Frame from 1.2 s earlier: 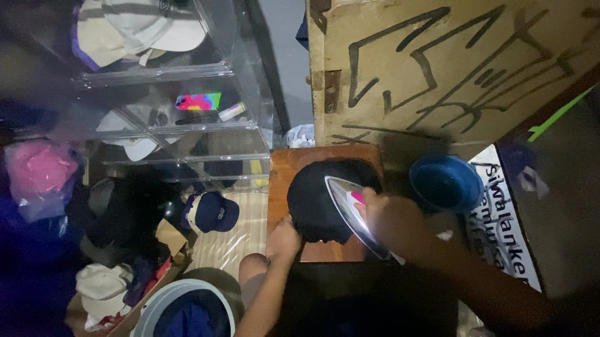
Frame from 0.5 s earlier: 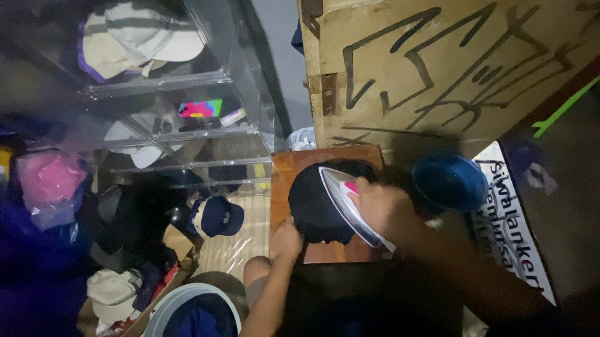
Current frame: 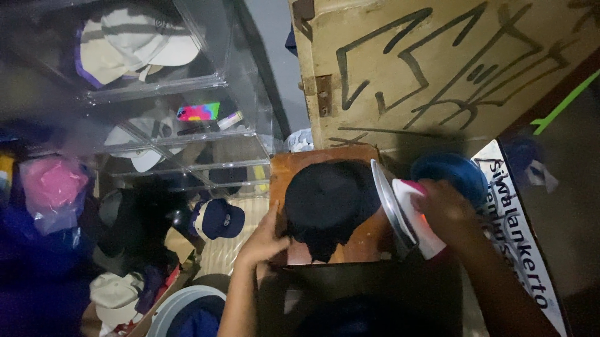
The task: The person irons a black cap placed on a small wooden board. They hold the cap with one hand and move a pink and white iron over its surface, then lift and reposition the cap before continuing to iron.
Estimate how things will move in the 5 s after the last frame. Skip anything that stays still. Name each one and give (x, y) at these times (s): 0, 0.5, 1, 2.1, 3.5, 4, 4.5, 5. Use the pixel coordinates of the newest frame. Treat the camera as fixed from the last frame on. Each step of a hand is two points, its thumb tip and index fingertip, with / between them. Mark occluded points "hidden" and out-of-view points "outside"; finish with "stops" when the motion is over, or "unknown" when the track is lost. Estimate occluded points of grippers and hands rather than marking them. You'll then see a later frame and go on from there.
pink and white iron: (409, 213) (379, 203) (379, 208) (382, 204) (425, 110) (452, 56) (487, 25) (504, 66)
left hand: (290, 239)/(278, 199) (311, 195)/(295, 172) (310, 196)/(284, 173) (298, 199)/(291, 180) (336, 227)/(292, 186) (335, 225)/(295, 185) (336, 226)/(286, 188) (340, 232)/(287, 189)
right hand: (415, 199)/(416, 191) (381, 175)/(382, 178) (384, 177)/(383, 181) (390, 184)/(389, 184) (424, 90)/(442, 83) (472, 51)/(488, 31) (506, 24)/(526, 7) (515, 74)/(526, 53)

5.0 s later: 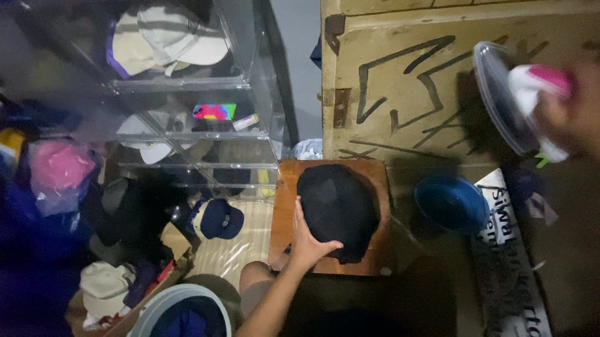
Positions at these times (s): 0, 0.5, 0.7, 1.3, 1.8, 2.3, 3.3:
pink and white iron: (520, 101) (364, 204) (360, 198) (364, 214) (361, 206) (360, 202) (355, 193)
right hand: (530, 110)/(543, 91) (366, 181)/(367, 187) (362, 176)/(362, 183) (367, 200)/(372, 198) (367, 180)/(369, 180) (370, 186)/(366, 177) (369, 179)/(359, 170)

